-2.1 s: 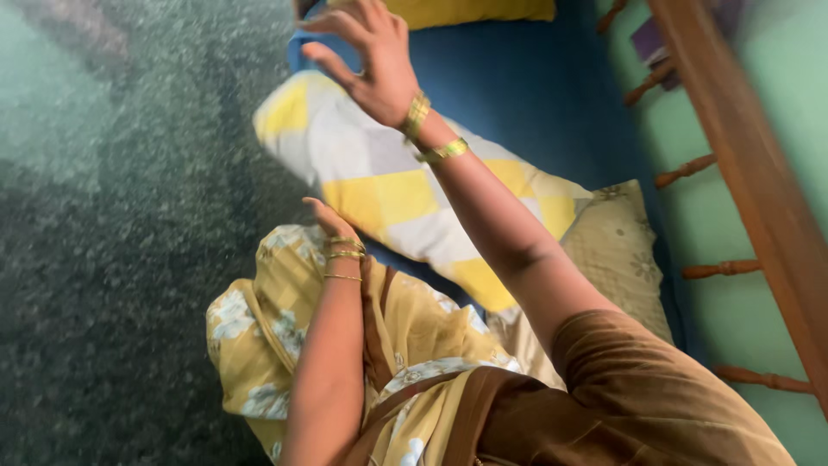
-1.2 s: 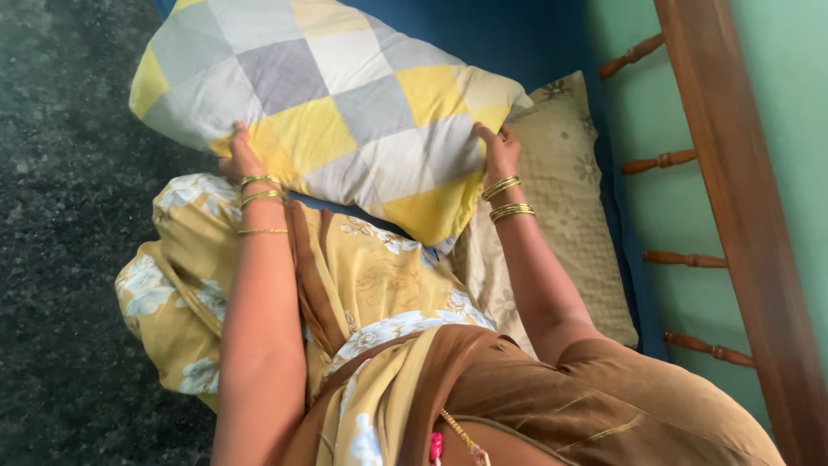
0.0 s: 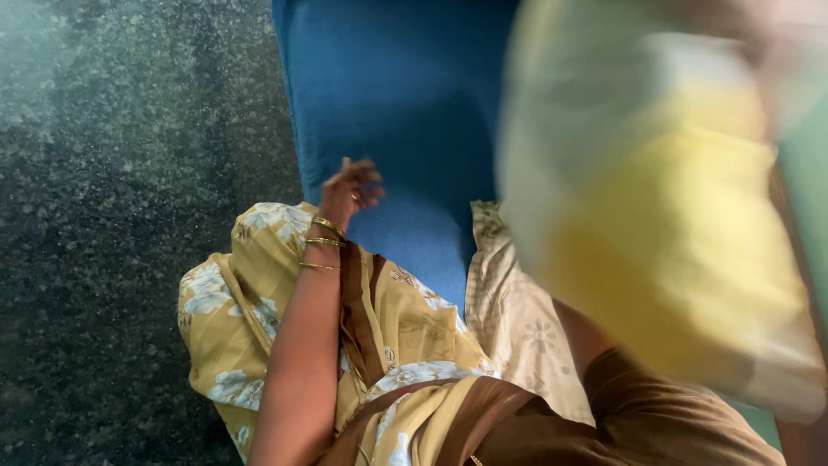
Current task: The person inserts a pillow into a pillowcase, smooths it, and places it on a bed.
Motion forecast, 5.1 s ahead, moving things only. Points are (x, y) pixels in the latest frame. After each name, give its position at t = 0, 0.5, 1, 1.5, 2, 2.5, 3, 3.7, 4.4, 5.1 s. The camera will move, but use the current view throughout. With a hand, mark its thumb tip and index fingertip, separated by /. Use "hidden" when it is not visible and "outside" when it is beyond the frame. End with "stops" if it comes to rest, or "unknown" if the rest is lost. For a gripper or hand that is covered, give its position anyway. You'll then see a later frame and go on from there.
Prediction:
yellow and grey pillowcase: (653, 207) (398, 121) (392, 119) (395, 128) (400, 139) (403, 139) (402, 126) (394, 126) (370, 120) (406, 137)
plain beige pillow: hidden hidden hidden (491, 220) (470, 238) (466, 237) (458, 231) (420, 249) (391, 208) (331, 280)
left hand: (345, 158)/(373, 169) (298, 165)/(320, 151) (340, 151)/(329, 131) (441, 222)/(426, 197) (415, 242)/(435, 230) (419, 265)/(422, 228) (422, 279)/(419, 217) (335, 237)/(339, 201) (411, 199)/(384, 187) (240, 370)/(218, 344)
right hand: (512, 101)/(491, 89) (468, 148)/(500, 125) (510, 181)/(509, 172) (450, 230)/(445, 208) (455, 244)/(462, 243) (462, 236)/(503, 226) (471, 213)/(462, 212) (433, 272)/(436, 255) (440, 225)/(457, 200) (485, 154)/(481, 159)

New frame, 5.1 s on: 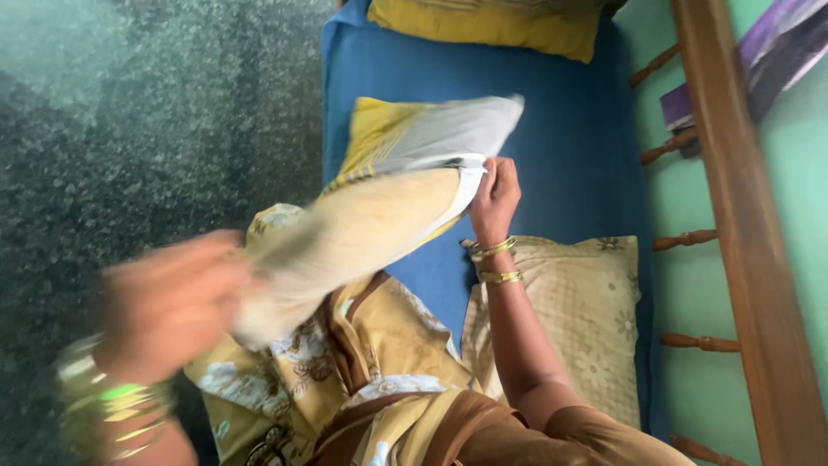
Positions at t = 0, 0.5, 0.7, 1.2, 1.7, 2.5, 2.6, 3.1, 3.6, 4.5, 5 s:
yellow and grey pillowcase: (427, 140) (430, 143) (430, 164) (427, 188) (456, 176) (414, 248) (404, 247) (391, 241) (415, 204) (496, 187) (628, 215)
plain beige pillow: (349, 239) (266, 188) (290, 194) (269, 244) (189, 250) (275, 349) (280, 343) (287, 343) (263, 356) (301, 273) (373, 203)
left hand: (257, 304)/(242, 277) (408, 159)/(391, 58) (408, 193)/(368, 134) (348, 256)/(346, 244) (222, 259)/(201, 268) (240, 303)/(240, 295) (254, 241)/(245, 229) (272, 257)/(269, 257) (232, 295)/(211, 291) (245, 210)/(244, 225) (423, 143)/(424, 112)
right hand: (495, 164)/(490, 169) (439, 153)/(436, 154) (476, 151)/(466, 161) (548, 118)/(522, 123) (644, 103)/(640, 107) (448, 162)/(452, 161) (414, 175)/(421, 163) (417, 151)/(428, 165) (544, 58)/(540, 71) (599, 189)/(615, 207) (662, 192)/(687, 180)

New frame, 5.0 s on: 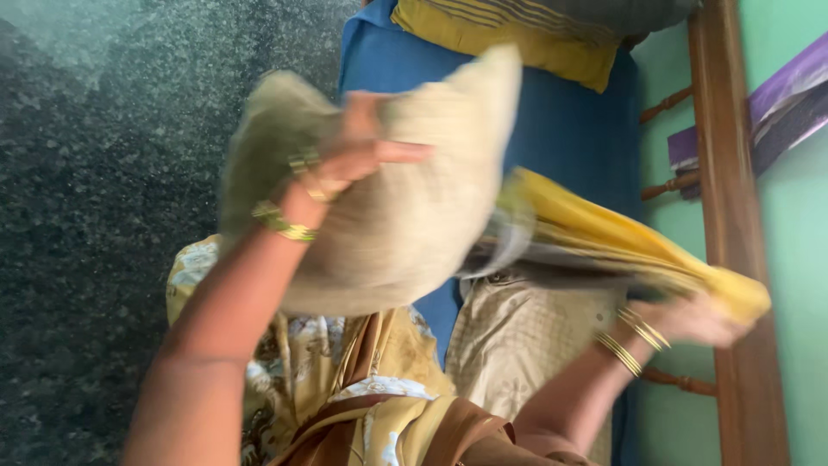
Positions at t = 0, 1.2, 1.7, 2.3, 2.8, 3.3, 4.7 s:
yellow and grey pillowcase: (608, 246) (280, 219) (259, 241) (194, 197) (147, 165) (224, 257) (647, 365)
plain beige pillow: (375, 201) (499, 234) stops
left hand: (426, 152)/(430, 124) (194, 286)/(193, 246) (146, 263)/(149, 247) (130, 234)/(129, 232) outside/(5, 193) (164, 278)/(169, 282) (383, 190)/(379, 190)
right hand: (641, 227)/(664, 219) (251, 268)/(223, 251) (263, 182)/(257, 183) (311, 185)/(304, 187) (268, 46)/(257, 36) (321, 201)/(304, 203) (623, 360)/(623, 327)

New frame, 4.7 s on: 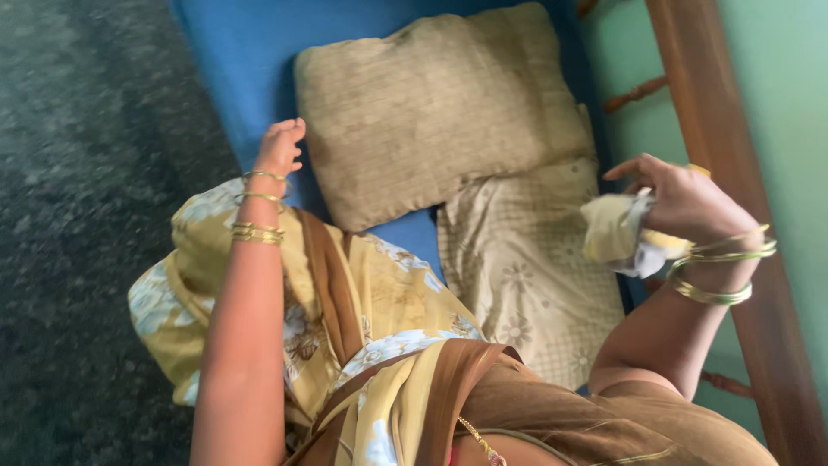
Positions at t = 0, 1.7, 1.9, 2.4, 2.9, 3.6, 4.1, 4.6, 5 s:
yellow and grey pillowcase: (627, 233) (605, 233) stops
plain beige pillow: (437, 114) (335, 77) (322, 69) (341, 74) (343, 68) (335, 71) (321, 68) (326, 70) (317, 67)
left hand: (302, 124)/(302, 125) (274, 112)/(247, 87) (236, 118)/(199, 125) (263, 149)/(240, 163) (229, 150)/(238, 143) (266, 140)/(248, 148) (255, 139)/(245, 142) (243, 140)/(240, 142) (216, 138)/(218, 141)
right hand: (615, 214)/(609, 176) outside outside (201, 76)/(190, 21) (241, 130)/(240, 64) (298, 50)/outside outside outside (399, 84)/(414, 35)

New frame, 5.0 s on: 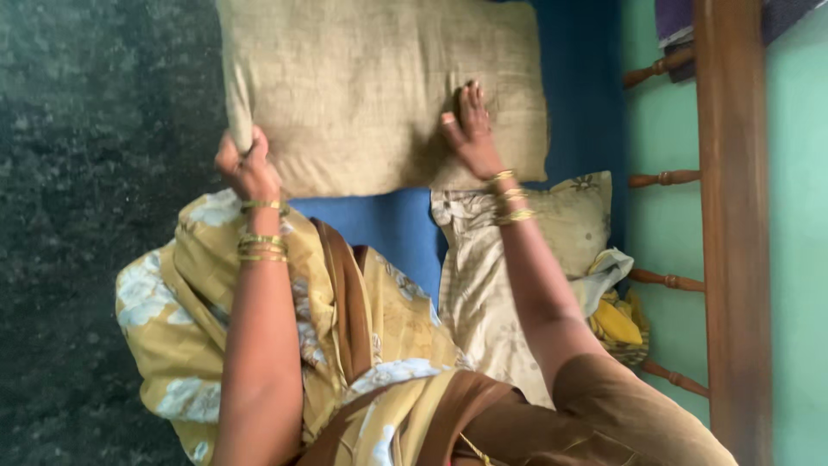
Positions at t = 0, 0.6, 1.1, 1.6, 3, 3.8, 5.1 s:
plain beige pillow: (386, 91) (369, 98) (366, 89) (368, 93) (374, 90) (408, 128) (384, 85)
left hand: (261, 134)/(260, 136) (234, 133)/(223, 139) (230, 131)/(224, 136) (236, 129)/(228, 135) (270, 131)/(238, 150) (236, 76)/(210, 57) (273, 130)/(266, 124)
right hand: (452, 120)/(478, 79) (423, 49)/(455, 18) (558, 18)/(619, 11) (602, 30)/(661, 11) (501, 150)/(521, 158) (663, 16)/outside outside

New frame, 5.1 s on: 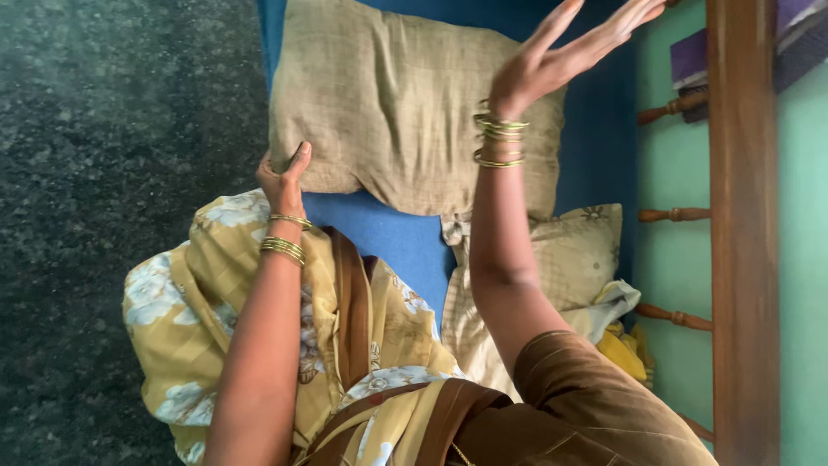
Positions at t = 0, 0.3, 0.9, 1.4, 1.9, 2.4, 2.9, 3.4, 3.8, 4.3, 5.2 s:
left hand: (306, 143)/(298, 137) (287, 144)/(278, 147) (288, 135)/(280, 139) (289, 135)/(281, 140) (299, 139)/(270, 152) (262, 137)/(266, 131) (287, 142)/(270, 144) (283, 140)/(270, 141) (286, 142)/(273, 146) (301, 134)/(279, 146) (302, 143)/(296, 151)
right hand: (559, 18)/(617, 14) (405, 58)/(440, 32) (442, 60)/(462, 34) (481, 128)/(505, 107) (426, 147)/(452, 112) (382, 139)/(405, 96) (599, 51)/(665, 54) (535, 32)/(542, 27) (506, 115)/(541, 98) (512, 161)/(559, 158) (747, 45)/outside

